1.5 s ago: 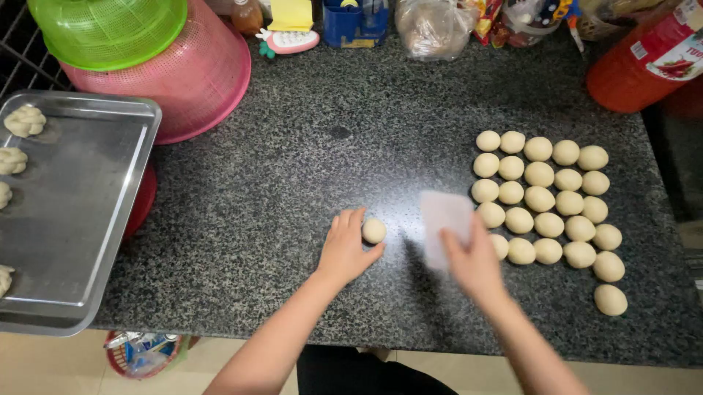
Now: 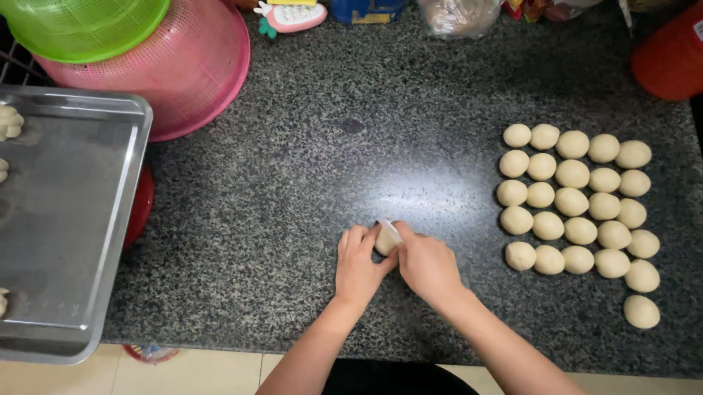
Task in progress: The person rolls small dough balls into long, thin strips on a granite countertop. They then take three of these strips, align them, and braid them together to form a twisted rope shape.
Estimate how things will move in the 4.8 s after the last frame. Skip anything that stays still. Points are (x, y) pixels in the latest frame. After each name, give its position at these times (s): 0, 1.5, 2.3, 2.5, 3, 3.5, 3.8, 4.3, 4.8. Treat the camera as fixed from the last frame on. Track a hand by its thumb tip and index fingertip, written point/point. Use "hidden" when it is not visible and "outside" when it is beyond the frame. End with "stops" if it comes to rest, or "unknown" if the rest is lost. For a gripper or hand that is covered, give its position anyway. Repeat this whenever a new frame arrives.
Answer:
white plastic dough scraper: (391, 232) (423, 270) (392, 239) (389, 239) (382, 234) (365, 219) (379, 234) (443, 276) (465, 216)
pale dough piece: (386, 240) (388, 244) (381, 246) (380, 246) (388, 234) (390, 223) (394, 232) stops
left hand: (397, 253)/(380, 228) (386, 260)/(375, 238) (386, 258)/(372, 244) (384, 257)/(372, 243) (383, 254)/(371, 239) (378, 255)/(368, 238) (378, 254)/(368, 242) (317, 214)/(312, 200) (398, 247)/(373, 223)
right hand: (402, 249)/(393, 229) (432, 295)/(438, 273) (400, 264)/(403, 239) (397, 264)/(396, 240) (385, 255)/(385, 234) (377, 240)/(373, 226) (382, 257)/(382, 242) (443, 288)/(469, 272) (445, 229)/(451, 213)

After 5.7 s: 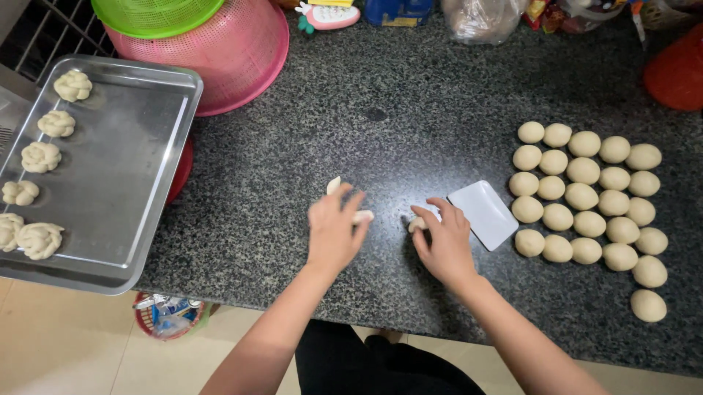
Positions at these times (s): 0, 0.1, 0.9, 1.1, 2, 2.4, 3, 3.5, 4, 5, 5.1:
white plastic dough scraper: (483, 215) (483, 215) (483, 215) (483, 215) (469, 234) (558, 210) stops
pale dough piece: (418, 223) (418, 223) (416, 231) (415, 233) (410, 200) (410, 200) (413, 199) (414, 202) (417, 219) (422, 244) (415, 242)
pale dough piece: (361, 217) (359, 216) (359, 216) (359, 216) (359, 216) (359, 216) (359, 216) (359, 216) (359, 216) (356, 159) (360, 162)
left hand: (367, 219)/(363, 194) (341, 205)/(330, 183) (323, 190)/(306, 177) (323, 190)/(305, 176) (322, 189)/(306, 178) (319, 189)/(305, 176) (321, 190)/(307, 179) (324, 190)/(309, 176) (320, 187)/(306, 174) (395, 177)/(391, 157) (418, 196)/(413, 181)
right hand: (418, 231)/(414, 210) (412, 213)/(412, 194) (382, 169)/(391, 145) (389, 229)/(389, 204) (466, 228)/(494, 192) (573, 196)/(596, 189) (392, 165)/(400, 146) (396, 178)/(403, 157) (396, 216)/(399, 192) (440, 244)/(432, 216) (431, 225)/(427, 201)

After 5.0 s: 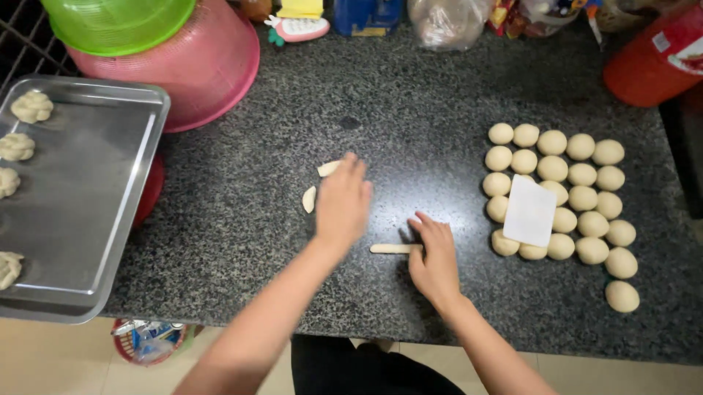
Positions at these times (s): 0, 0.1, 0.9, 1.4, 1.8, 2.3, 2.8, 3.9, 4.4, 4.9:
pale dough piece: (401, 249) (394, 248) hidden hidden (396, 255) (403, 270) (398, 273) (408, 258) (393, 273) (386, 262)
left hand: (368, 184)/(363, 164) (392, 202)/(387, 187) (414, 225)/(402, 189) (419, 207)/(380, 171) (410, 250)/(397, 218) (409, 281)/(385, 239) (389, 283)/(366, 241) (381, 247)/(359, 211) (360, 264)/(358, 233) (362, 258)/(356, 228)
right hand: (417, 249)/(408, 221) (408, 230)/(403, 206) (402, 220)/(404, 192) (409, 205)/(423, 178) (402, 249)/(405, 223) (419, 273)/(420, 242) (427, 281)/(424, 250) (443, 243)/(456, 218) (364, 265)/(364, 237) (375, 242)/(384, 215)

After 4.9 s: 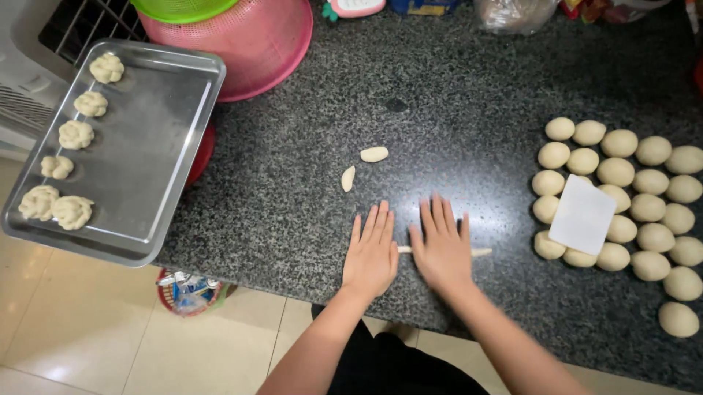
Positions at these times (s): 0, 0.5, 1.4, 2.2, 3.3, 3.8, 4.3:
pale dough piece: (417, 250) (424, 253) (441, 275) (411, 242) (421, 243) (425, 245) (423, 252)
left hand: (394, 242)/(392, 212) (391, 230)/(382, 196) (394, 272)/(388, 258) (349, 246)/(349, 236) (403, 220)/(391, 184) (380, 217)/(366, 180) (367, 222)/(347, 186)
right hand: (410, 228)/(422, 202) (454, 241)/(472, 214) (486, 296)/(495, 273) (467, 267)/(465, 246) (443, 228)/(463, 201) (476, 235)/(495, 209) (489, 249)/(507, 225)

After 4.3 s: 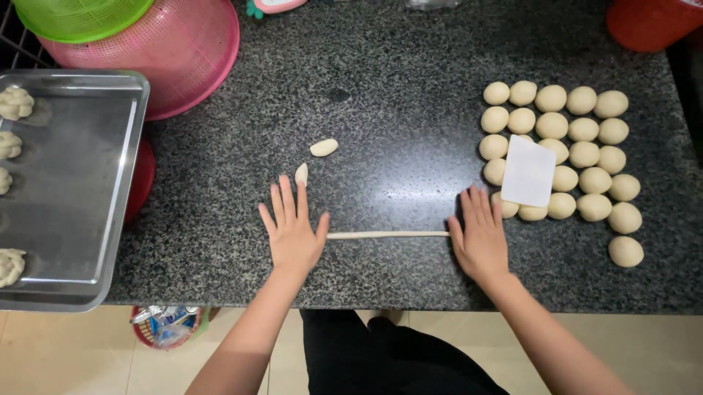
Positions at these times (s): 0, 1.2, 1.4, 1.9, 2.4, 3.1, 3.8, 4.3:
pale dough piece: (388, 234) (388, 247) (388, 234) (388, 231) (391, 236) (396, 259) (395, 254) (371, 213)
left hand: (328, 215)/(300, 183) (368, 214)/(364, 184) (358, 202)/(348, 171) (351, 201)/(329, 168) (340, 203)/(315, 170) (339, 243)/(322, 208) (337, 250)/(334, 245) (300, 224)/(300, 220)
right hand: (450, 219)/(462, 192) (389, 220)/(388, 196) (401, 207)/(411, 179) (422, 205)/(436, 174) (442, 211)/(452, 182) (450, 246)/(459, 212) (463, 245)/(462, 237) (443, 215)/(441, 211)

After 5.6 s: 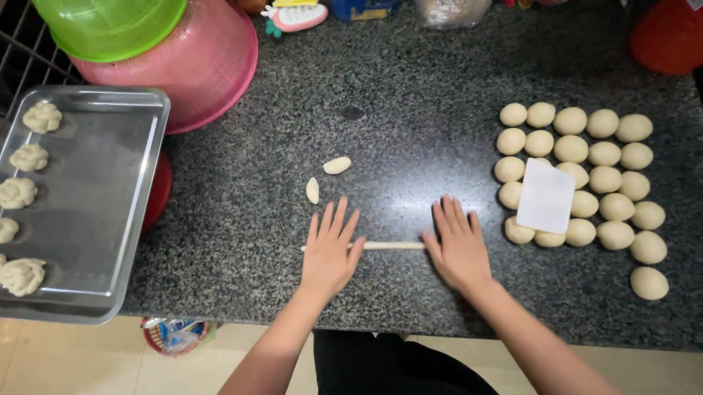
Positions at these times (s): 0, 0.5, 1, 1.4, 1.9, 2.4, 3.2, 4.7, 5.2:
pale dough piece: (390, 246) (388, 250) (390, 267) (406, 220) (433, 170) (435, 173) (438, 179) (429, 176) (429, 176)
pale dough piece: (336, 165) (336, 165) (336, 165) (336, 165) hidden hidden (377, 217) (372, 253) (374, 235)
left hand: (365, 239)/(358, 212) (342, 245)/(336, 219) (327, 265)/(321, 236) (348, 178)/(349, 168) (426, 100)/(432, 98) (424, 111)/(427, 109) (373, 225)/(377, 208) (302, 208)/(289, 193) (301, 209)/(289, 194)
right hand: (422, 234)/(435, 204) (439, 247)/(450, 215) (462, 276)/(463, 271) (472, 276)/(474, 272) (445, 241)/(452, 242) (458, 239)/(460, 235) (464, 239)/(465, 239) (350, 263)/(346, 233) (339, 224)/(341, 195)

